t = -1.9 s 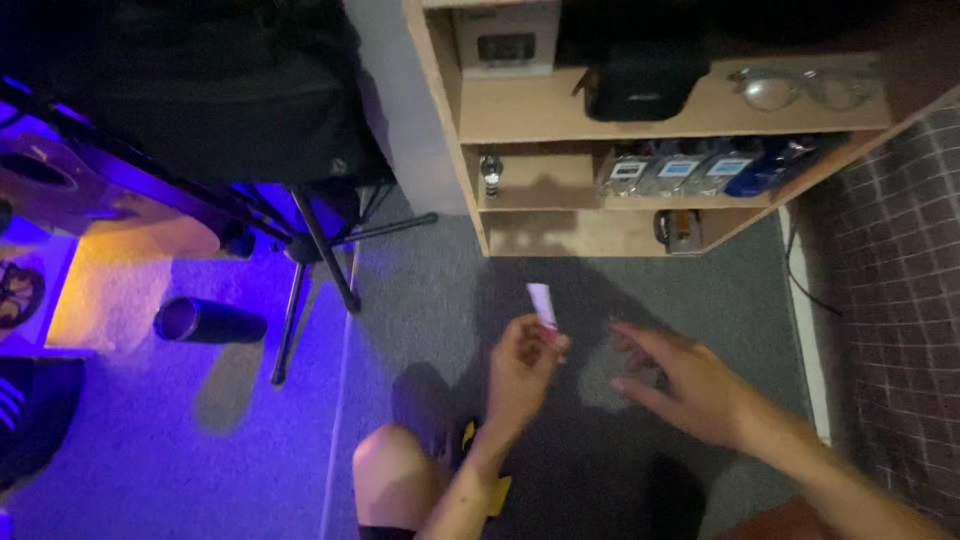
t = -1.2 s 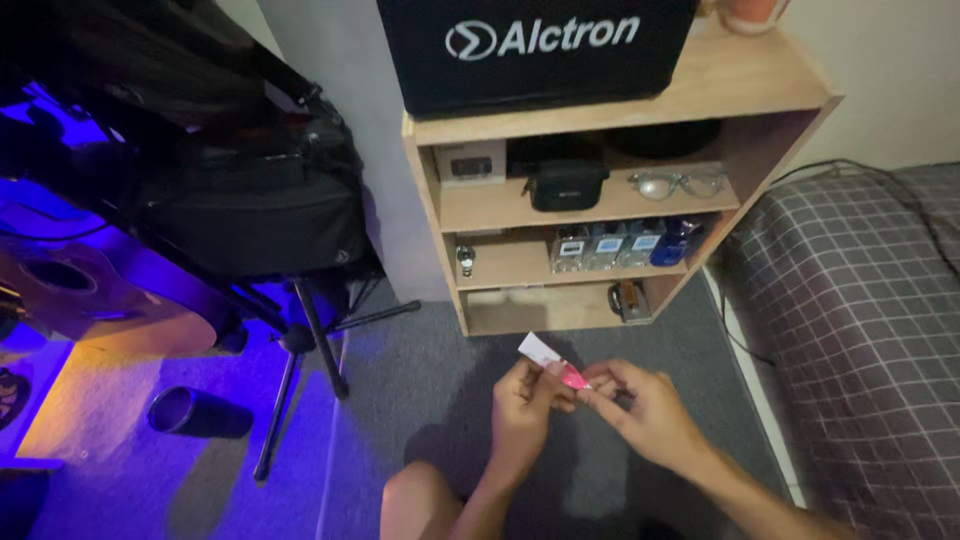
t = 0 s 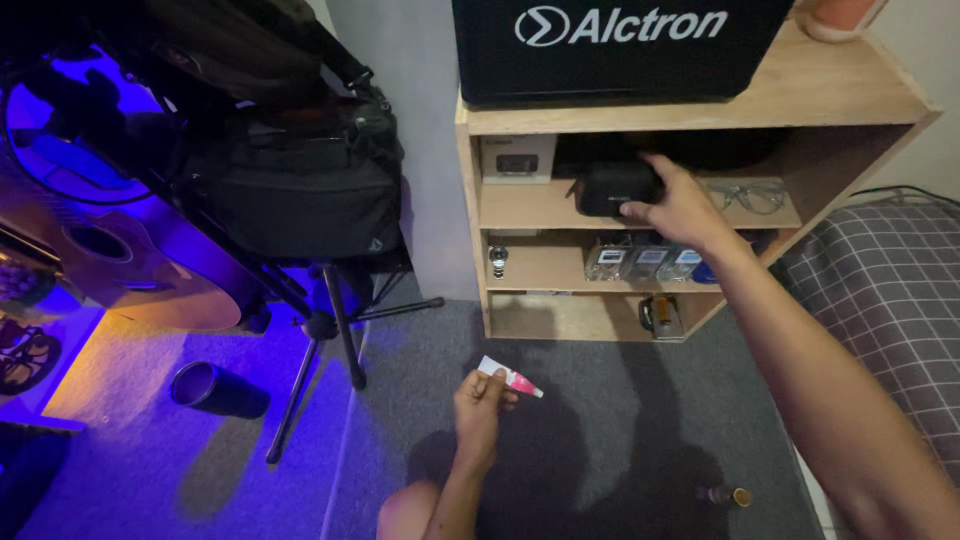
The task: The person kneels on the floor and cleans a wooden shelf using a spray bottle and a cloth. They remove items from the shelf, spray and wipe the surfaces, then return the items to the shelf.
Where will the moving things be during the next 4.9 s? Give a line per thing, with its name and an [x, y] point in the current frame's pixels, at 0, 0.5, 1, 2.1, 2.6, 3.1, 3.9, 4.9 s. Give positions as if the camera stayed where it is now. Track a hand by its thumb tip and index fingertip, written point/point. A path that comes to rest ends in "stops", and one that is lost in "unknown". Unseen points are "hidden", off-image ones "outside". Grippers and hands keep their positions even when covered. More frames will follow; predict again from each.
pink and white tube: [510, 378] [502, 382] [511, 411] [525, 430] [521, 428] [511, 428] [504, 437] [512, 436]
small black zip pouch with logo: [617, 187] [668, 183] [629, 354] [581, 428] [576, 427] [564, 425] [561, 433] [569, 432]
left hand: [500, 372]/[501, 387] [493, 376]/[497, 388] [512, 392]/[512, 391] [568, 444]/[555, 411] [565, 438]/[552, 407] [555, 435]/[543, 404] [550, 445]/[535, 416] [555, 445]/[541, 416]
right hand: [622, 210]/[641, 153] [665, 206]/[691, 160] [636, 378]/[641, 337] [592, 450]/[590, 409] [587, 440]/[583, 405] [612, 194]/[626, 155] [614, 184]/[628, 139] [766, 138]/[767, 117]

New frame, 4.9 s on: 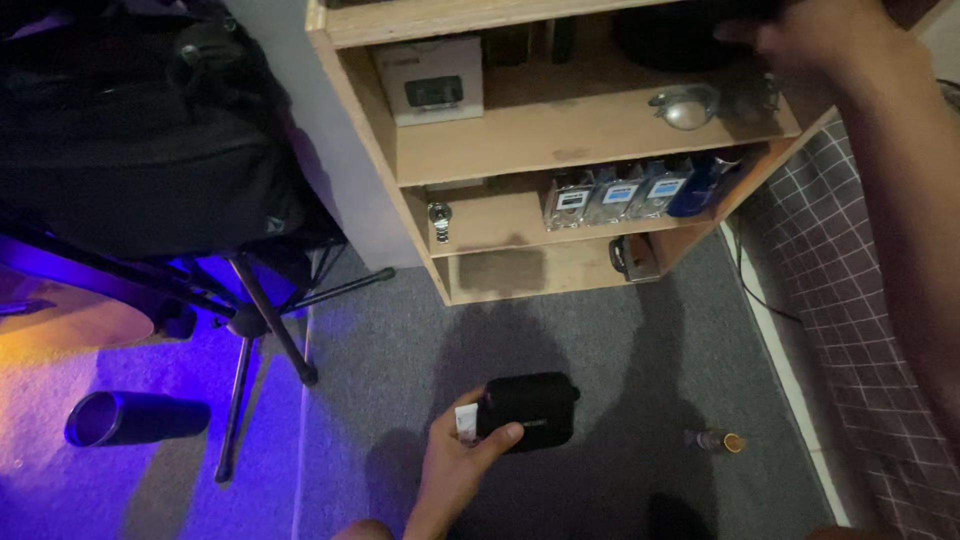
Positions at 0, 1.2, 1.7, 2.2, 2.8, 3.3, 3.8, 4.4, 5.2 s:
pink and white tube: [466, 423] [465, 424] [465, 415] [481, 405] [453, 412] [426, 427] [423, 425] [431, 422] [437, 415]
small black zip pouch with logo: [530, 411] [529, 409] [527, 400] [546, 389] [590, 119] [548, 83] [546, 76] [560, 76] [555, 80]
left hand: [514, 430]/[498, 394] [516, 427]/[498, 395] [514, 416]/[498, 380] [530, 408]/[516, 371] [489, 401]/[490, 374] [457, 411]/[467, 389] [454, 410]/[464, 389] [461, 408]/[471, 388] [466, 402]/[479, 385]
right hand: [749, 32]/[750, 4] outside [635, 198]/[628, 170] [565, 417]/[538, 343] [597, 157]/[602, 86] [558, 102]/[568, 45] [557, 92]/[571, 47] [567, 89]/[576, 67] [577, 86]/[581, 74]

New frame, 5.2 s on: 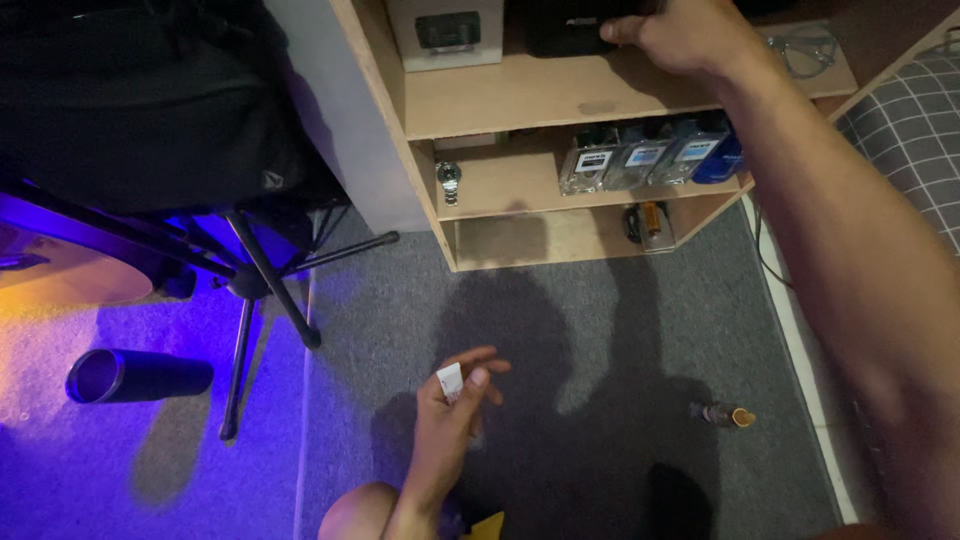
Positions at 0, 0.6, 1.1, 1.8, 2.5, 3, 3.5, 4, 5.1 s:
pink and white tube: [450, 382] [473, 395] [545, 403] [607, 401] [587, 376] [562, 374] [550, 389] [536, 404] [480, 424]
clear spray bottle with gold cap: [722, 414] [722, 414] [722, 414] [722, 414] [714, 408] [692, 407] [622, 396] [575, 391] [663, 350]
left hand: [481, 370]/[492, 353] [464, 354]/[501, 356] [507, 373]/[552, 365] [583, 406]/[587, 401] [573, 387]/[572, 376] [558, 393]/[568, 375] [577, 408]/[570, 393] [578, 434]/[569, 413] [485, 437]/[469, 431]
right hand: [606, 29]/[610, 17] [576, 275]/[575, 211] [557, 444]/[554, 436] [705, 415]/[695, 393] [726, 428]/[732, 410] [704, 419]/[703, 402] [653, 397]/[634, 375] [592, 394]/[572, 359] [654, 368]/[663, 347]

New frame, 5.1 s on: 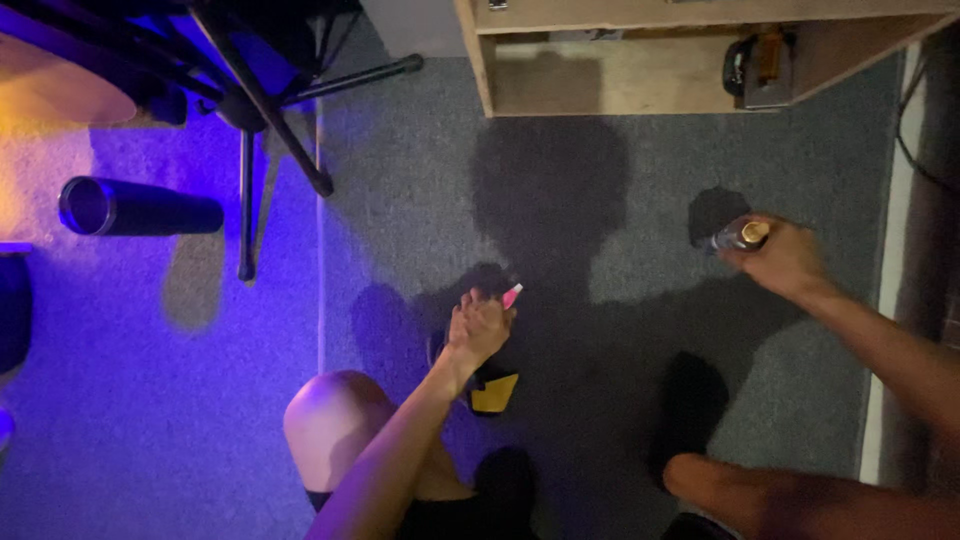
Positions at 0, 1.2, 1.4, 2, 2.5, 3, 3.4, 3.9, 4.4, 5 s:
pink and white tube: [507, 300] [531, 318] stops
clear spray bottle with gold cap: [735, 235] [723, 265] stops
yellow and gray cloth: [480, 381] [471, 371] [485, 358] [603, 232] [596, 208] [505, 71] [481, 59] [485, 67] [472, 106] [660, 62]
left hand: [511, 313]/[495, 304] [463, 375]/[462, 336] [475, 350]/[470, 319] [606, 245]/[594, 223] [518, 178]/[519, 183] [492, 148]/[454, 112] [496, 147]/[459, 110] [494, 152]/[455, 113] [469, 150]/[449, 121] [463, 153]/[448, 124]
right hand: [719, 256]/[735, 231] [776, 234]/[786, 185] [728, 234]/[730, 187] [590, 292]/[611, 192] [609, 225]/[593, 181] [514, 84]/[520, 49] [478, 79]/[480, 61] [500, 93]/[499, 73] [484, 130]/[482, 99] [627, 79]/[689, 54]

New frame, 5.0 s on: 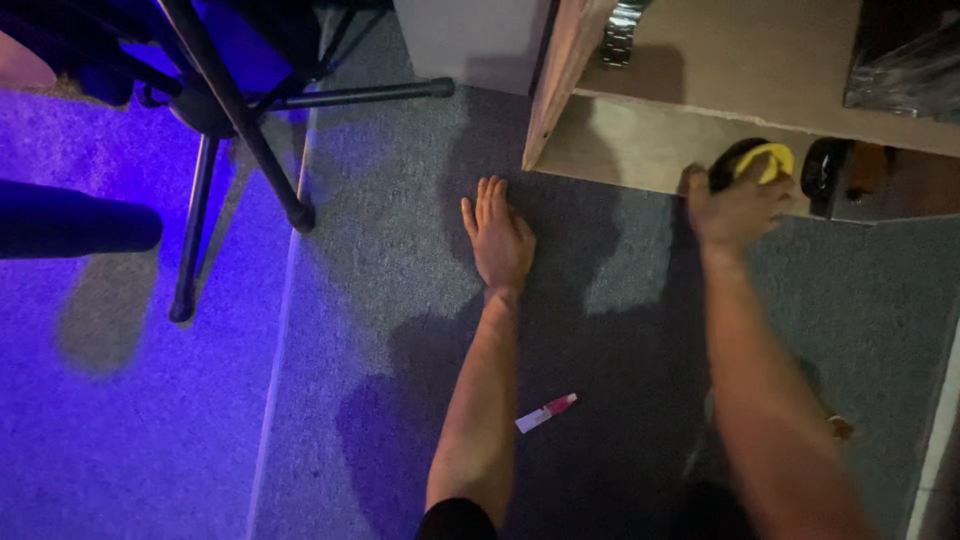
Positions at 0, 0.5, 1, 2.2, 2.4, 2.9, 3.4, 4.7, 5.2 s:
clear spray bottle with gold cap: [833, 424] [833, 424] [833, 424] outside outside outside outside outside outside
yellow and gray cloth: [753, 165] [551, 244] [640, 389] [885, 464] [841, 448] [792, 418] [792, 426] [783, 413] [817, 427]
left hand: [510, 214]/[499, 179] [515, 213]/[503, 181] [625, 285]/[618, 252] outside/[901, 487] outside/[871, 475] outside/[838, 493] outside/[827, 490] outside/[831, 486] outside/[822, 483]
right hand: [703, 170]/[776, 159] [550, 271]/[550, 235] [652, 410]/[642, 392] [948, 520]/[888, 443] [903, 487]/[850, 430] [839, 458]/[800, 423] [837, 465]/[797, 427] [825, 445]/[789, 421] [862, 462]/[818, 416]

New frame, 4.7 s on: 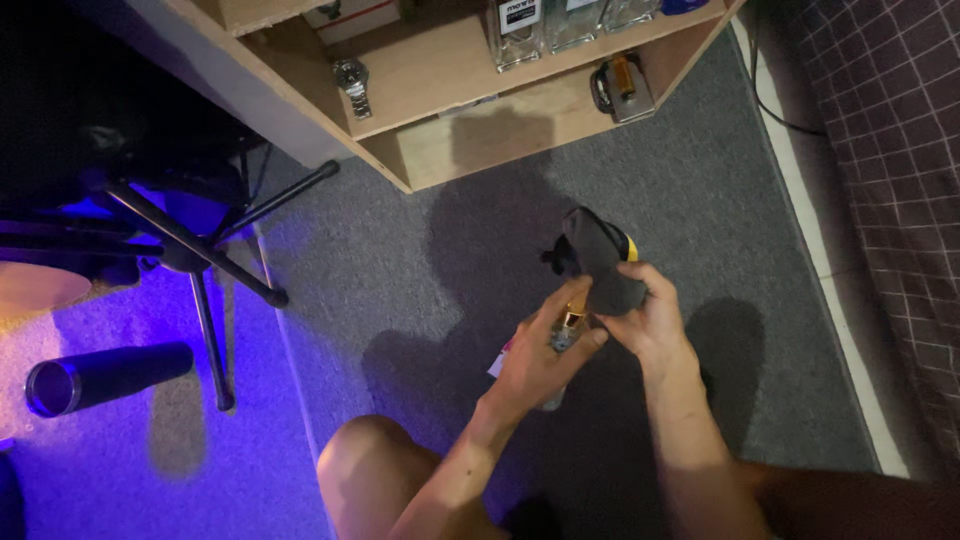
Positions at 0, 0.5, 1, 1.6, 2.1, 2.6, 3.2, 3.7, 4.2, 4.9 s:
clear spray bottle with gold cap: [561, 342] [556, 339] [591, 336] [547, 271] [470, 253] [454, 259] [460, 251] [452, 259] stops
yellow and gray cloth: [597, 260] [610, 255] [663, 254] [651, 210] [609, 175] [534, 173] [493, 175] [479, 183] [507, 140] [431, 166]
left hand: [604, 335]/[584, 280] [598, 332]/[579, 282] [634, 341]/[613, 273] [577, 242]/[536, 194] [489, 246]/[466, 234] [461, 255]/[454, 245] [465, 258]/[452, 229] [435, 269]/[430, 244] [423, 246]/[395, 224] [428, 246]/[397, 228]
right hand: [628, 266]/[608, 264] [638, 262]/[614, 249] [684, 259]/[671, 234] [659, 241]/[654, 205] [630, 195]/[622, 181] [554, 182]/[537, 177] [510, 184]/[496, 175] [493, 196]/[475, 181] [519, 156]/[507, 121] [437, 190]/[427, 170]

